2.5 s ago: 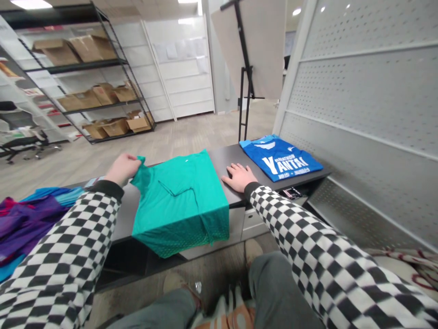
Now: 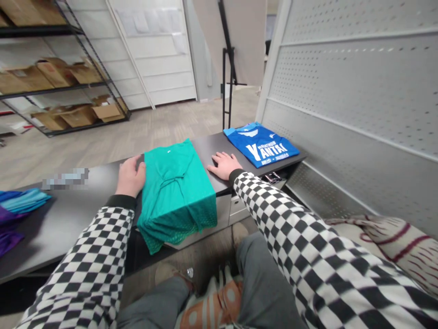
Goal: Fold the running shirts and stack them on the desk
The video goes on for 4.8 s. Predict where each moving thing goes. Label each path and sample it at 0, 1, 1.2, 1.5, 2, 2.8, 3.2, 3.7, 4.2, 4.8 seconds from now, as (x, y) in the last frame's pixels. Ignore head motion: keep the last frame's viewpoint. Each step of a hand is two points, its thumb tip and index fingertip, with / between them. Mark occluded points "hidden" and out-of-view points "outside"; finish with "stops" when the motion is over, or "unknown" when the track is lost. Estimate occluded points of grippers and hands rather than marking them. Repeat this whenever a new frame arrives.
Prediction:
left hand: (146, 164)/(144, 157) (151, 228)/(149, 236) (162, 233)/(161, 239) (175, 235)/(177, 240) (152, 224)/(158, 226) (154, 223)/(157, 220) (152, 223)/(153, 228) (155, 223)/(158, 224) (154, 222)/(154, 226) (151, 223)/(149, 227)
right hand: (208, 166)/(212, 157) (173, 241)/(168, 235) (167, 237)/(164, 228) (164, 225)/(165, 221) (161, 227)/(161, 224) (167, 221)/(172, 219) (168, 218)/(174, 219) (172, 215)/(174, 218) (172, 214)/(177, 215) (177, 213)/(179, 215)

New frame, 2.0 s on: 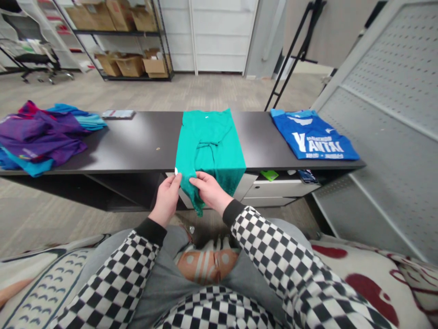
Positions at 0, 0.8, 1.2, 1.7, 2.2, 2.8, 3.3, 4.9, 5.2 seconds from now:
teal green running shirt: (210, 154) (211, 153) (211, 153) (210, 152) (210, 152) (211, 152) (211, 154) (210, 170) (210, 181)
left hand: (180, 174)/(183, 178) (182, 173)/(183, 173) (181, 172)/(179, 178) (183, 173)/(183, 177) (182, 173)/(180, 177) (180, 172)/(176, 176) (188, 175)/(183, 177) (198, 202)/(199, 203) (194, 233)/(198, 228)
right hand: (188, 178)/(187, 177) (194, 175)/(197, 176) (197, 173)/(199, 177) (199, 172)/(199, 176) (200, 171)/(202, 175) (204, 173)/(204, 176) (203, 174)/(206, 183) (222, 203)/(221, 204) (224, 233)/(223, 227)

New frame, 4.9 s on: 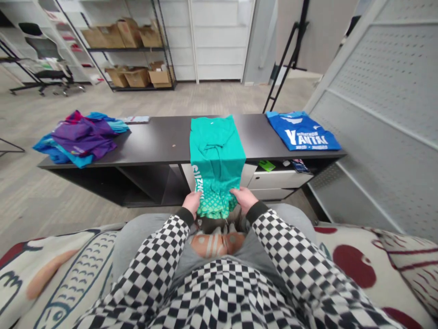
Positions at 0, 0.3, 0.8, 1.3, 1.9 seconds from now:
teal green running shirt: (217, 163) (218, 169) (214, 166) (214, 167) (213, 177)
left hand: (208, 189)/(208, 192) (207, 209)/(209, 208) (203, 209)/(204, 207) (190, 198)/(193, 193) (186, 206)/(188, 200)
right hand: (228, 189)/(227, 191) (231, 208)/(230, 206) (233, 203)/(237, 201) (227, 191)/(215, 190) (227, 233)/(226, 221)

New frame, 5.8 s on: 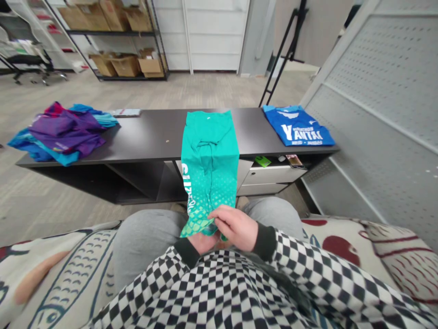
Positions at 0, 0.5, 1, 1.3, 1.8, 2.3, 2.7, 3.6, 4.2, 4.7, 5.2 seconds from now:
teal green running shirt: (210, 166) (210, 159) (210, 155) (210, 158) (209, 153) (210, 138) (210, 140) (211, 142) (208, 136) stops
right hand: (215, 219)/(207, 221) (210, 194)/(209, 198) (217, 191)/(212, 195) (222, 190)/(217, 193) (217, 165)/(211, 170) (230, 98)/(231, 100) (233, 118)/(234, 123) (232, 111)/(233, 114) (230, 112)/(229, 110) (227, 150)/(229, 142) (232, 148)/(237, 151)

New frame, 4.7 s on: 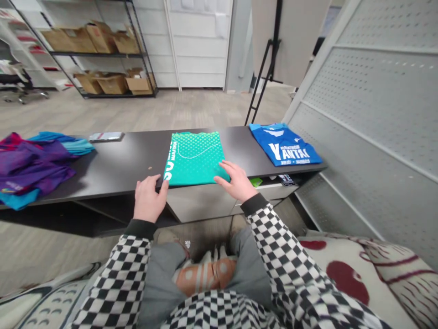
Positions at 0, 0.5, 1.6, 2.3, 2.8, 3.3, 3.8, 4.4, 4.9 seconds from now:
teal green running shirt: (196, 158) (195, 160) (196, 159) (194, 163) (190, 187) (194, 234) (195, 223) (194, 237) (195, 234)
left hand: (167, 183)/(165, 177) (167, 185)/(166, 186) (172, 190)/(176, 179) (165, 191)/(168, 188) (143, 227)/(154, 218) (117, 200)/(116, 193) (123, 206)/(128, 198) (128, 214)/(132, 209) (128, 223)/(132, 217)
right hand: (216, 177)/(217, 166) (221, 174)/(227, 175) (224, 186)/(216, 175) (227, 184)/(223, 182) (240, 210)/(231, 206) (256, 186)/(249, 179) (257, 193)/(251, 187) (250, 199)/(243, 194) (252, 208)/(244, 203)

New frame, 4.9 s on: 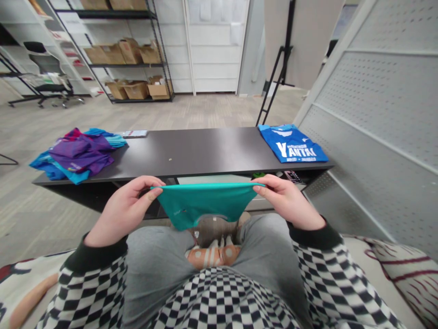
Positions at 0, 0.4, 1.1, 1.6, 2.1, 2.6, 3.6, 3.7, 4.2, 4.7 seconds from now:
teal green running shirt: (208, 203) (210, 204) (213, 170) (212, 161) (208, 156) (190, 153) (196, 163) (197, 165) (211, 180) (225, 267)
left hand: (160, 190)/(162, 188) (164, 186)/(162, 185) (191, 149)/(190, 150) (190, 137)/(188, 138) (203, 145)/(203, 140) (171, 153)/(169, 148) (159, 184)/(167, 175) (160, 183)/(168, 178) (169, 201)/(178, 196) (178, 227)/(186, 222)
right hand: (254, 187)/(248, 185) (256, 185)/(252, 184) (234, 148)/(234, 149) (227, 133)/(229, 133) (212, 184)/(206, 185) (209, 233)/(210, 232) (196, 188)/(195, 184) (198, 187)/(198, 182) (239, 192)/(239, 181) (282, 241)/(271, 239)

